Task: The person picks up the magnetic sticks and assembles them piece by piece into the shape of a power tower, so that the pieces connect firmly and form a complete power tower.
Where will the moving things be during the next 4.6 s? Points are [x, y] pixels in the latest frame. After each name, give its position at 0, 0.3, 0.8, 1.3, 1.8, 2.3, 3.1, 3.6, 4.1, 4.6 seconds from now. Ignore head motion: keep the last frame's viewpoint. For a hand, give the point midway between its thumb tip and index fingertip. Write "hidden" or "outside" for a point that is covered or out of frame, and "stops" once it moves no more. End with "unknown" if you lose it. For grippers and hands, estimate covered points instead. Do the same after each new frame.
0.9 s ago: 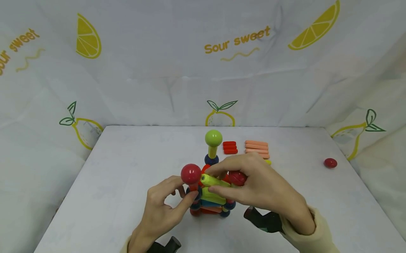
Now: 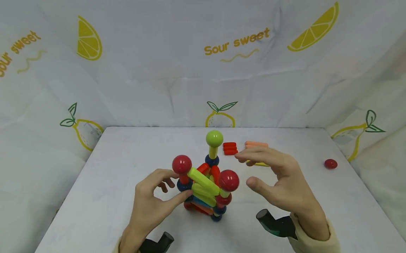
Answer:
magnetic stick and ball tower: [206, 183] [199, 179] [198, 179] [211, 186] [213, 189] [210, 191] [208, 192] [194, 181] [193, 178] [203, 183]
long lime green magnetic stick: [204, 181] [192, 174] [191, 174] [197, 168] [199, 170] [200, 169] [202, 164] [194, 156] [193, 154] [204, 162]
long yellow magnetic stick: [261, 164] [261, 164] [255, 162] [254, 166] [251, 140] [209, 173] [209, 190] [184, 177] [178, 170] [186, 168]
left hand: [190, 184] [183, 174] [200, 178] [200, 183] [209, 191] [206, 192] [207, 191] [180, 174] [192, 178] [198, 181]
right hand: [245, 169] [252, 155] [257, 167] [257, 167] [254, 140] [214, 172] [210, 190] [243, 144] [256, 156] [254, 162]

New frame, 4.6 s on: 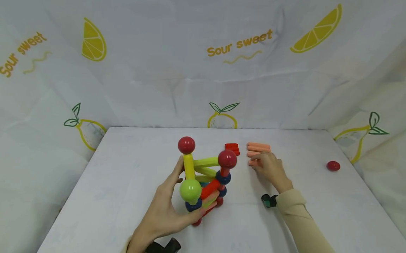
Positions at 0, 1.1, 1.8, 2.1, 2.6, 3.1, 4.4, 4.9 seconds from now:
magnetic stick and ball tower: [205, 183] [211, 189] [210, 190] [207, 189] [207, 188] [207, 189] [207, 192] [194, 183]
long lime green magnetic stick: [206, 162] [221, 173] [218, 173] [216, 173] [217, 173] [216, 172] [218, 172] [207, 170]
long yellow magnetic stick: [189, 167] [203, 167] [202, 167] [201, 166] [200, 167] [200, 166] [200, 165] [195, 157]
long peach magnetic stick: [255, 163] [215, 185] [212, 191] [208, 191] [208, 191] [208, 191] [208, 194] [187, 184]
short red magnetic stick: [237, 153] [237, 153] [237, 153] [237, 153] [231, 155] [233, 148] [200, 182] [182, 170]
left hand: [200, 181] [216, 189] [213, 192] [207, 193] [207, 195] [191, 184] [197, 190] [178, 177]
right hand: [256, 163] [213, 189] [235, 151] [234, 148] [234, 157] [234, 149] [210, 176] [235, 144]

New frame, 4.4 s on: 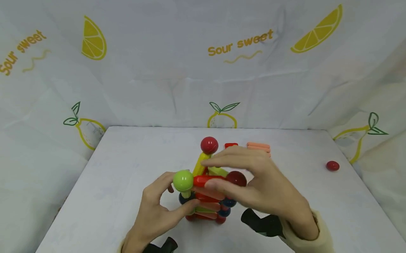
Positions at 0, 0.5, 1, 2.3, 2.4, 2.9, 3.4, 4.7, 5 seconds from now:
magnetic stick and ball tower: [207, 191] [195, 183] [193, 182] [210, 185] [210, 185] [215, 182] [199, 176] [211, 180] [209, 181]
long lime green magnetic stick: [218, 171] [207, 170] [207, 170] [213, 184] [211, 185] [216, 184] [192, 174] hidden hidden
long yellow magnetic stick: [200, 164] [195, 157] [196, 156] hidden hidden [225, 164] [214, 164] [214, 180] [209, 178]
long peach magnetic stick: [209, 193] [188, 184] [187, 183] hidden hidden hidden [201, 153] hidden hidden
short red magnetic stick: [208, 181] [185, 169] [184, 169] [205, 154] [205, 153] [206, 154] [197, 145] [218, 145] [218, 144]
short red magnetic stick: [230, 149] [230, 149] [231, 156] [217, 172] [216, 174] [218, 173] [193, 164] [200, 153] [200, 151]
short red magnetic stick: [231, 145] [231, 145] [231, 145] [231, 145] [231, 145] [231, 145] [231, 151] [215, 170] [211, 170]
left hand: [198, 190] [178, 177] [199, 179] [203, 189] [205, 190] [205, 190] [186, 174] [203, 187] [203, 186]
right hand: [211, 175] [235, 144] [234, 157] [213, 180] [212, 181] [234, 133] [235, 152] [217, 175] [213, 174]

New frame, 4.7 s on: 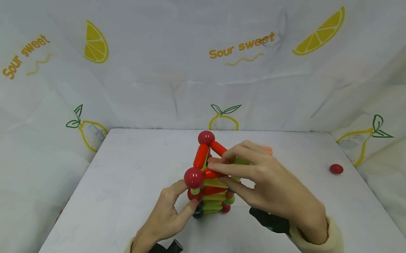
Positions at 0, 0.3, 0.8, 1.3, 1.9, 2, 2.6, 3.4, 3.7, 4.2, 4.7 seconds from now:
short red magnetic stick: [219, 148] [219, 147] [223, 151] [223, 151] [224, 151] [223, 151] [223, 151] [224, 151] [227, 154] stops
long peach magnetic stick: [261, 157] [261, 157] [261, 157] [261, 157] [258, 161] [258, 155] [212, 123] [210, 126] [214, 128] stops
long peach magnetic stick: [259, 152] [259, 152] [259, 152] [259, 152] [259, 152] [259, 152] [259, 152] [259, 152] [254, 151] [254, 155] [242, 150]
right hand: [218, 178] [214, 177] [261, 136] [264, 152] [262, 158] [261, 153] [220, 126] [254, 139] [259, 153] [256, 149] [251, 133]

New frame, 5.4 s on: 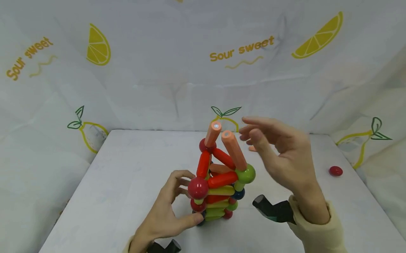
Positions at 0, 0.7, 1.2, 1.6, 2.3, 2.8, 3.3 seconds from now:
long yellow magnetic stick: [221, 191] [228, 198] hidden hidden hidden hidden hidden
short red magnetic stick: [224, 158] [220, 165] [214, 154] [207, 149] [208, 149] [208, 150] hidden
short red magnetic stick: [204, 164] [202, 180] [211, 175] [215, 169] stops
short red magnetic stick: [223, 180] [226, 189] [232, 166] [226, 153] [224, 151] stops
long peach magnetic stick: [213, 134] [206, 148] [203, 145] stops
long peach magnetic stick: [234, 151] [233, 157] [226, 136] [217, 128] [217, 123] stops
long peach magnetic stick: [252, 148] [254, 149] [255, 144] [256, 142] [228, 141] stops
left hand: [204, 191] [213, 197] [216, 188] [216, 184] stops
right hand: [250, 127] [260, 153] [258, 143] [260, 137] [229, 139] [312, 139] [337, 172]

